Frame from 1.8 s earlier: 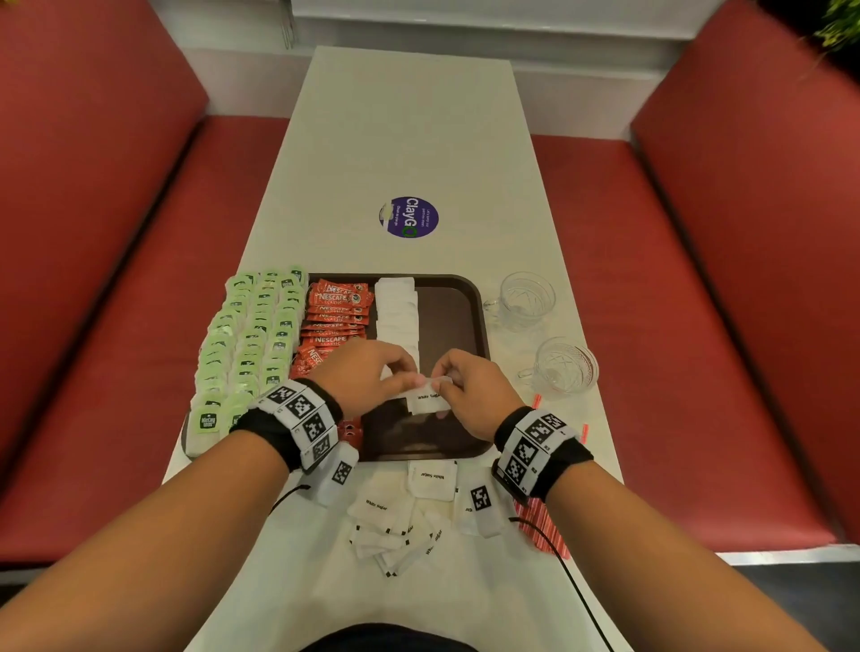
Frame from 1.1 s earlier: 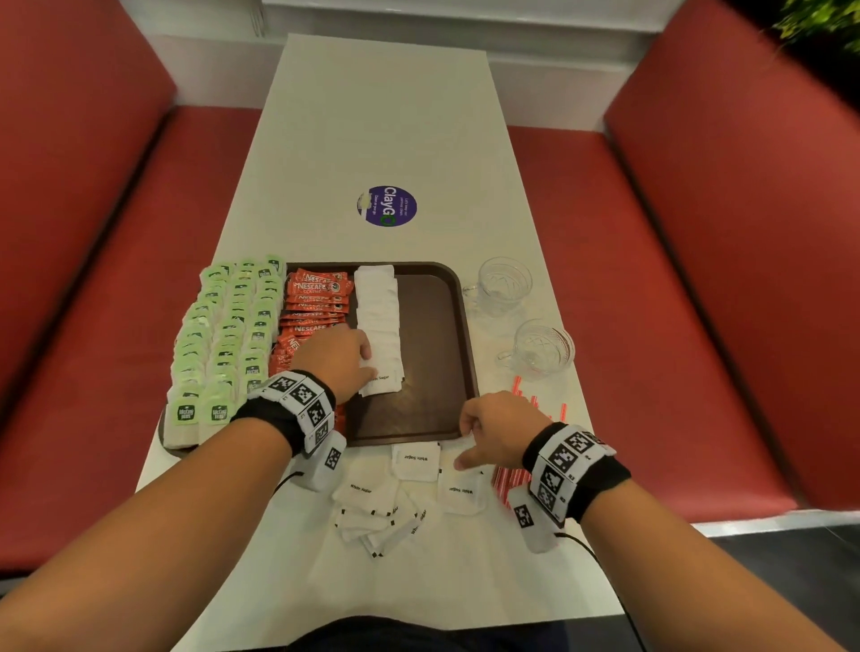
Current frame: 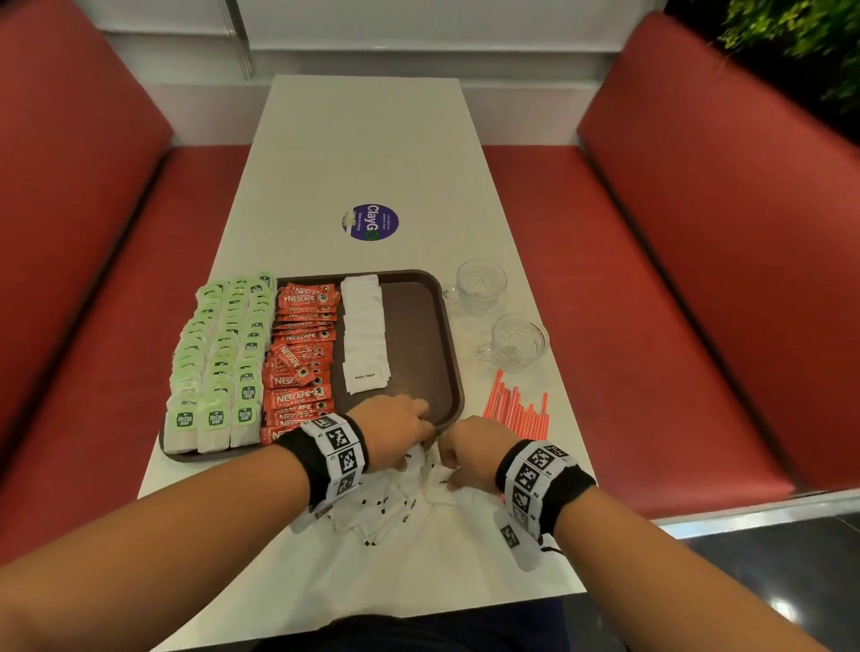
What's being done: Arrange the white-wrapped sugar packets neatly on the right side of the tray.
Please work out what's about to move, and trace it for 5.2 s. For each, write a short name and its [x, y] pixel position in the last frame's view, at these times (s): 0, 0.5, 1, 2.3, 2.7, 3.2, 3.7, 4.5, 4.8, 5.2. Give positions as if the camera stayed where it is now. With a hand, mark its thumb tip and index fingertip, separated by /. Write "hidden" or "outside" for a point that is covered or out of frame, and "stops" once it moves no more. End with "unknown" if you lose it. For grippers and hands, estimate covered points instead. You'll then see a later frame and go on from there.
white sugar packet: [413, 460] [411, 460] hidden [363, 385] [370, 386] [364, 384] hidden hidden hidden hidden
white sugar packet: [439, 476] [440, 467] [438, 445] [420, 379] [408, 393] [398, 374] [368, 390] [372, 385] stops
left hand: [404, 463]/[422, 439] [397, 468]/[417, 439] [406, 441]/[408, 448] [359, 386]/[353, 378] [370, 377]/[353, 361] [378, 354]/[374, 361] [356, 386]/[347, 373] [381, 389]/[364, 378] [401, 444]/[421, 434] [399, 464]/[430, 434]
right hand: [447, 483]/[451, 469] [450, 472]/[457, 460] [456, 454]/[459, 448] [416, 381]/[425, 380] [413, 388]/[412, 384] [405, 373]/[407, 370] [403, 383]/[393, 383] [405, 385]/[398, 382] [436, 433]/[452, 405] [441, 444]/[454, 402]

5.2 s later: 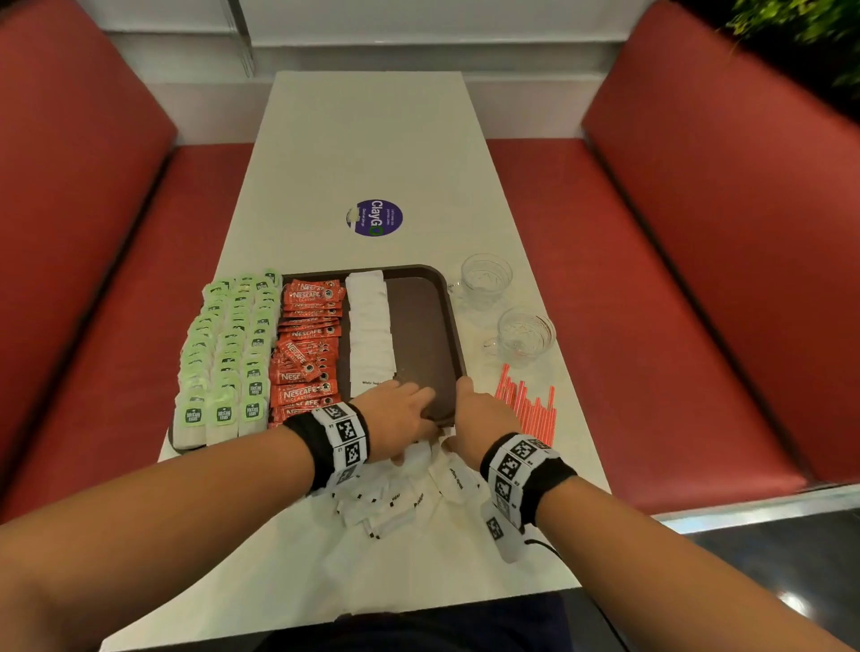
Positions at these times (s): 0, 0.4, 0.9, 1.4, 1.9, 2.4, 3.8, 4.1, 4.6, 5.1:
white sugar packet: [417, 456] [411, 446] [389, 381] [369, 384] [375, 390] [382, 390] hidden hidden hidden hidden
white sugar packet: [445, 444] [451, 431] [434, 387] [423, 379] [433, 393] [418, 378] [385, 395] [377, 394] stops
white sugar packet: [454, 480] [454, 480] [454, 480] [454, 480] [454, 480] [454, 480] [453, 484] [448, 477] [452, 481] [457, 456]
left hand: [405, 459]/[436, 428] [415, 460]/[417, 442] [394, 381]/[391, 374] [366, 372]/[364, 374] [373, 398]/[355, 383] [397, 396]/[391, 373] [389, 400]/[385, 383] [394, 440]/[385, 443] [397, 456]/[393, 451] [408, 469]/[424, 448]
right hand: [448, 438]/[460, 396] [451, 425]/[458, 418] [402, 394]/[417, 380] [412, 386]/[415, 375] [425, 414]/[432, 392] [416, 386]/[416, 376] [461, 482]/[459, 472] [457, 502]/[440, 456] [461, 497]/[467, 475] [468, 459]/[456, 448]

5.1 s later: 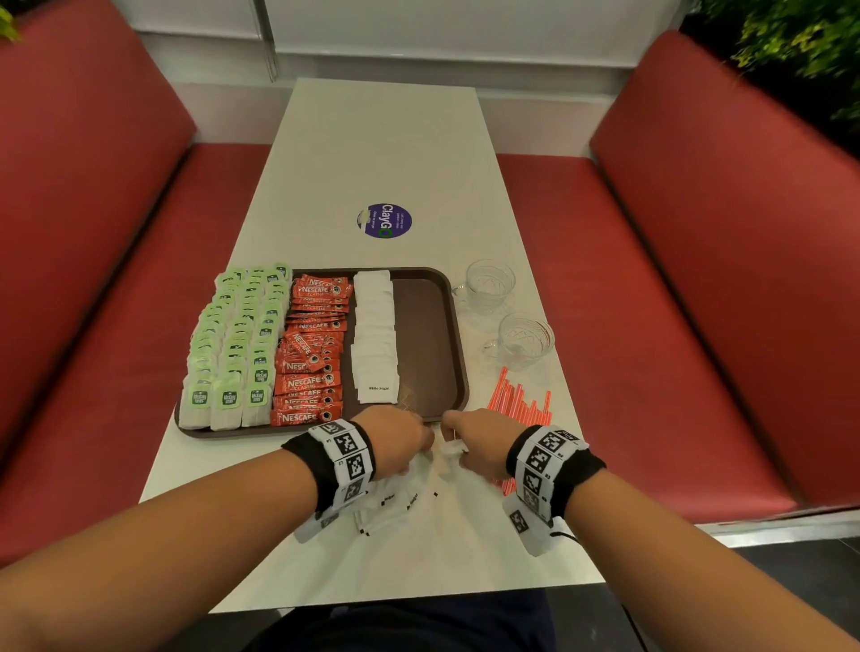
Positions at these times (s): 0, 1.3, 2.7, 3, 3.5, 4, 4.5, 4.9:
white sugar packet: [453, 450] [420, 374] [380, 396] [377, 391] [373, 392] [373, 392] hidden hidden
white sugar packet: hidden [352, 462] [352, 462] [352, 462] [342, 463] [351, 439] [357, 397] [371, 397]
white sugar packet: hidden hidden hidden hidden hidden hidden [388, 409] [423, 389]
left hand: [405, 460]/[421, 442] [373, 407]/[365, 390] [376, 404]/[367, 389] [373, 398]/[368, 383] [348, 493]/[318, 466] [357, 466]/[335, 452] [371, 408]/[368, 402] [372, 402]/[368, 394]
right hand: [463, 454]/[453, 442] [414, 382]/[422, 383] [414, 393]/[406, 398] [404, 396]/[406, 394] [346, 478]/[366, 441] [357, 452]/[372, 445] [380, 418]/[385, 415] [427, 386]/[438, 397]

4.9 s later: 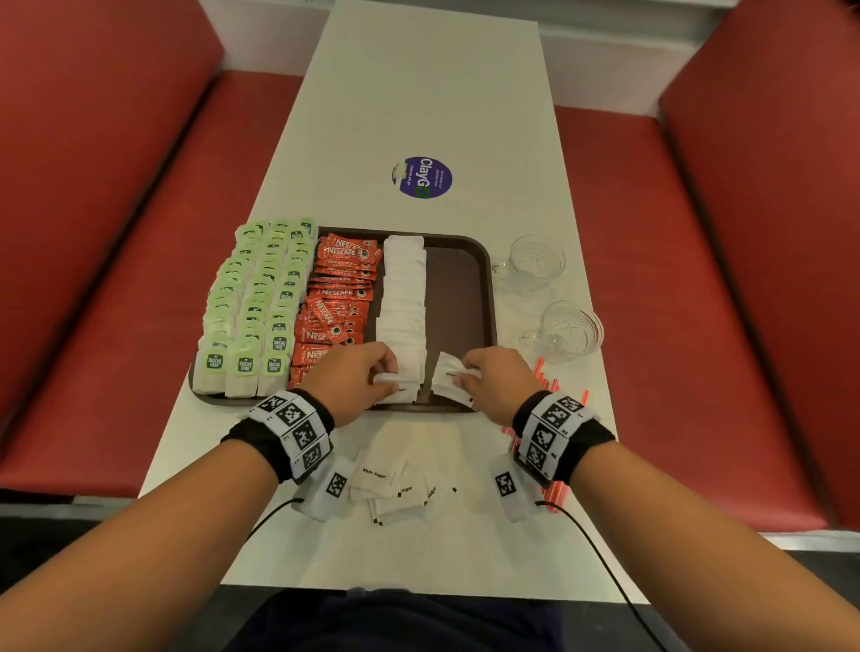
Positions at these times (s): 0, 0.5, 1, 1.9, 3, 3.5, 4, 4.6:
white sugar packet: [451, 378] [463, 372] [439, 369] [404, 383] hidden hidden hidden hidden
white sugar packet: hidden hidden [446, 388] [450, 376] [401, 383] stops
white sugar packet: [376, 475] [376, 475] [376, 475] [376, 475] [376, 475] [376, 475] [375, 473] [372, 443]
left hand: [395, 386]/[392, 377] [406, 379]/[391, 359] [427, 382]/[425, 356] [403, 380]/[397, 359] [397, 383]/[395, 365] [401, 381]/[387, 364] [375, 480]/[389, 442] [373, 454]/[368, 437]
right hand: [456, 374]/[468, 388] [460, 381]/[469, 375] [444, 374]/[443, 363] [459, 377]/[452, 369] [446, 394]/[435, 394] [434, 398]/[426, 398] [393, 486]/[410, 445] [384, 470]/[399, 458]

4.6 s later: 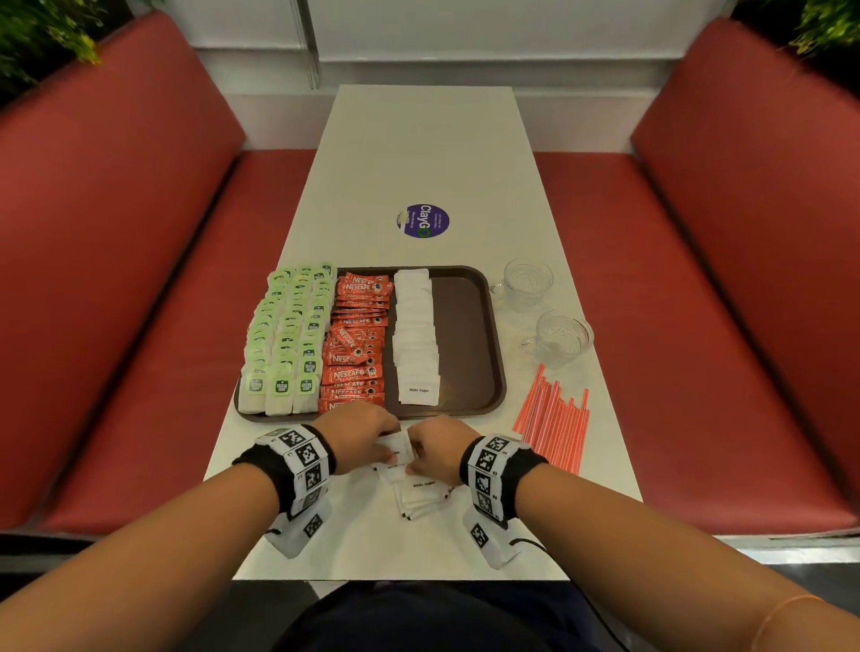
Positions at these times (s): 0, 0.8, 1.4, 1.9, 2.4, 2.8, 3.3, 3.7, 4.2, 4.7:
white sugar packet: [395, 446] [420, 392] hidden hidden hidden hidden hidden hidden hidden hidden
white sugar packet: [417, 464] [441, 424] [438, 390] [422, 396] [418, 396] [418, 396] hidden hidden hidden hidden
white sugar packet: [423, 488] [423, 488] [423, 488] [423, 488] [423, 488] [422, 471] [409, 404] [419, 394] [423, 395] hidden
white sugar packet: hidden hidden hidden hidden hidden hidden [423, 466] [426, 476] [423, 470] [424, 392]
left hand: [397, 455]/[391, 442] [419, 387]/[414, 378] [441, 388]/[437, 381] [420, 391]/[407, 373] [433, 466]/[422, 438] [426, 494]/[419, 458] [394, 403]/[391, 395] [418, 389]/[415, 381] [432, 381]/[418, 377] [413, 391]/[407, 386]
right hand: [408, 470]/[420, 459] [446, 421]/[449, 415] [446, 385]/[447, 390] [456, 403]/[450, 406] [436, 436]/[436, 419] [429, 509]/[432, 441] [422, 468]/[423, 439] [422, 480]/[442, 451] [433, 473]/[442, 459] [433, 400]/[443, 382]

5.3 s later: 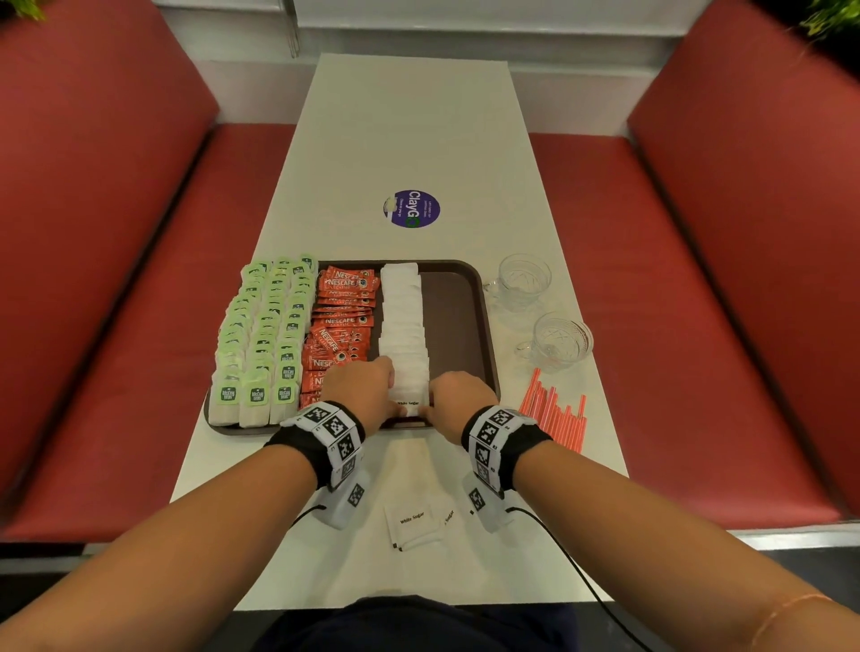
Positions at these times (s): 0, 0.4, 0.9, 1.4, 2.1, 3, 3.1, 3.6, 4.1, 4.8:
white sugar packet: [411, 519] [411, 519] [412, 508] [408, 408] [404, 404] hidden hidden hidden hidden hidden
white sugar packet: [445, 519] [445, 519] [449, 506] [453, 463] [435, 415] [410, 405] [409, 404] [407, 404] [407, 404] hidden
white sugar packet: hidden hidden hidden [419, 491] [419, 491] [419, 491] [419, 491] [419, 491] [417, 491] [409, 403]
left hand: [407, 403]/[385, 384] [426, 458]/[402, 443] [412, 535]/[399, 486] [401, 400]/[385, 409] [414, 414]/[408, 380] [401, 413]/[374, 406] [400, 411]/[374, 401] [409, 477]/[398, 452] [414, 499]/[401, 468] [405, 400]/[402, 390]
right hand: [423, 405]/[437, 412] [425, 474]/[428, 450] [444, 533]/[438, 485] [457, 479]/[454, 457] [434, 414]/[442, 404] [415, 412]/[437, 410] [414, 410]/[435, 408] [425, 485]/[426, 450] [432, 494]/[427, 459] [495, 387]/[506, 375]

